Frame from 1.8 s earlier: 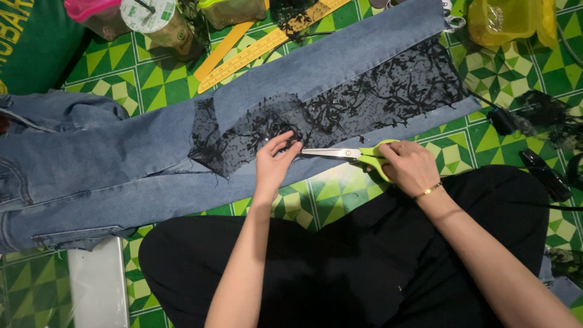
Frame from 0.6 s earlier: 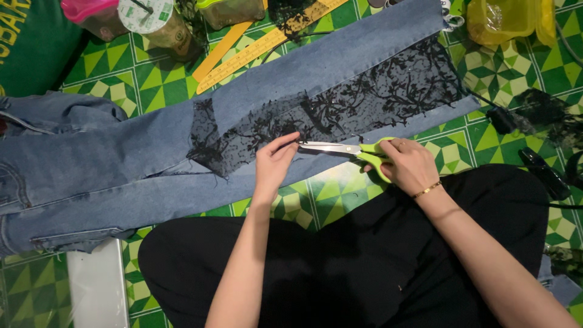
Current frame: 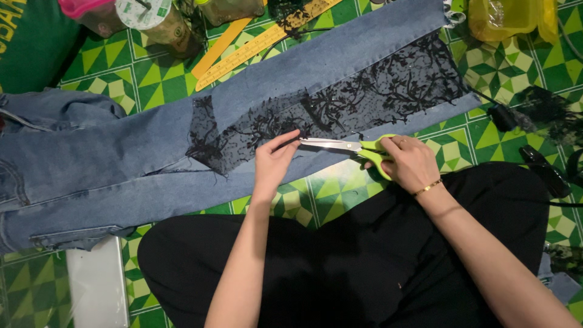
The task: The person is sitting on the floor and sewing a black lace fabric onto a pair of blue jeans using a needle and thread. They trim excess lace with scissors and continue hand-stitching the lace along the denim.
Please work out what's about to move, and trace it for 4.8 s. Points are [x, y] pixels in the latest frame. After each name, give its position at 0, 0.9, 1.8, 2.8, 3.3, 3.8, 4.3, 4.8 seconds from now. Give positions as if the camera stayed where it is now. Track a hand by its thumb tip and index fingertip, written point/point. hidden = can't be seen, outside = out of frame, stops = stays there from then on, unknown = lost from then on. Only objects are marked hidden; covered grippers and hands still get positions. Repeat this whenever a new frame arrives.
green-handled scissors: [359, 148] [358, 149] [358, 150] [363, 144] [299, 129] [300, 125] [299, 119] [306, 110]
right hand: [384, 161]/[384, 147] [384, 161]/[384, 147] [382, 161]/[384, 149] [387, 158]/[388, 144] [315, 143]/[319, 129] [311, 140]/[320, 127] [314, 137]/[321, 125] [309, 135]/[321, 126]

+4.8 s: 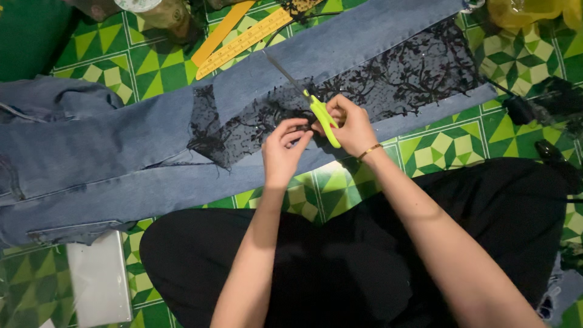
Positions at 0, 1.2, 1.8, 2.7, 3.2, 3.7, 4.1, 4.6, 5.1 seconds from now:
green-handled scissors: [312, 99] [368, 141] stops
black lace fabric: [344, 87] [340, 98] stops
left hand: [310, 134]/[304, 122] [298, 128]/[301, 127] [300, 128]/[302, 125] [298, 125]/[302, 123] stops
right hand: [315, 126]/[328, 117] [385, 155]/[397, 139] [395, 155]/[400, 139] [395, 153]/[400, 137] [385, 153]/[399, 134] [389, 151]/[401, 133] [384, 152]/[399, 132] [386, 150]/[397, 129] [395, 151]/[401, 134]

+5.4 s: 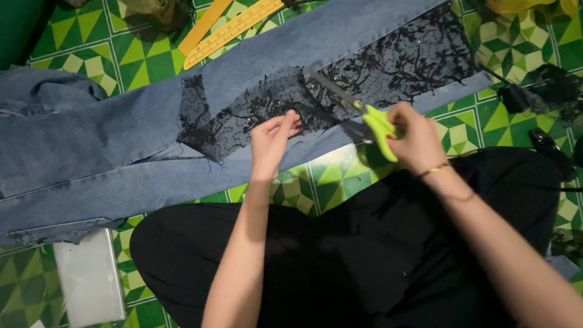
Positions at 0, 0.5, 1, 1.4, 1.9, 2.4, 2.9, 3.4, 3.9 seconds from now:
green-handled scissors: [365, 111] [295, 133] [303, 126] [315, 92] [313, 91] [470, 75] [563, 50] [558, 58] [565, 62]
black lace fabric: [333, 95] [336, 91] [338, 89] [338, 80] [339, 79] [336, 93] [339, 85] stops
left hand: [290, 115]/[296, 116] [294, 126]/[299, 121] [301, 131]/[300, 119] [306, 128]/[303, 118] [306, 125]/[298, 117] [301, 129]/[288, 113] [298, 128]/[289, 108] [296, 127]/[292, 108] [305, 130]/[293, 101]
right hand: [383, 135]/[391, 122] [326, 134]/[321, 120] [327, 133]/[328, 118] [317, 115]/[332, 103] [315, 119]/[329, 107] [447, 87]/[475, 79] [557, 51]/[569, 59] [549, 58]/[551, 58] [408, 94]/[408, 90]

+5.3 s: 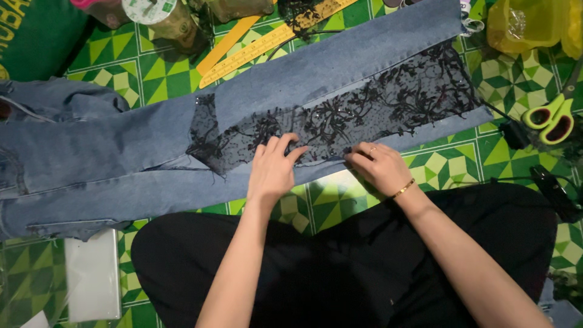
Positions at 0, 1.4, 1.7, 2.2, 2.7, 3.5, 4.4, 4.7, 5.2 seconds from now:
left hand: [287, 165]/[305, 148] [303, 161]/[317, 144] [306, 167]/[322, 152] [336, 172]/[334, 157] [333, 169]/[329, 159] [337, 159]/[330, 158] [356, 157]/[347, 150] stops
right hand: [352, 165]/[349, 158] [357, 162]/[362, 149] [348, 165]/[340, 155] [349, 164]/[348, 159] [354, 161]/[362, 148] [390, 138]/[401, 134] [371, 150]/[370, 142] [368, 149]/[366, 142] [364, 153]/[364, 144]

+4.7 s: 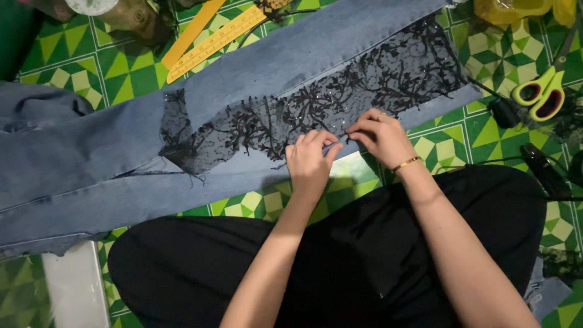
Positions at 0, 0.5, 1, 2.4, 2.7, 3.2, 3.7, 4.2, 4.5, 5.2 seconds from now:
left hand: [341, 147]/[333, 143] [341, 145]/[332, 143] [340, 143]/[330, 141] [339, 142]/[340, 134] [338, 142]/[333, 133] [340, 139]/[339, 130] [345, 134]/[345, 128] [340, 134]/[340, 128] [337, 137]/[337, 130] [336, 137]/[336, 132]
right hand: [354, 136]/[351, 129] [350, 141]/[348, 132] [358, 131]/[357, 125] [355, 143]/[360, 137] stops

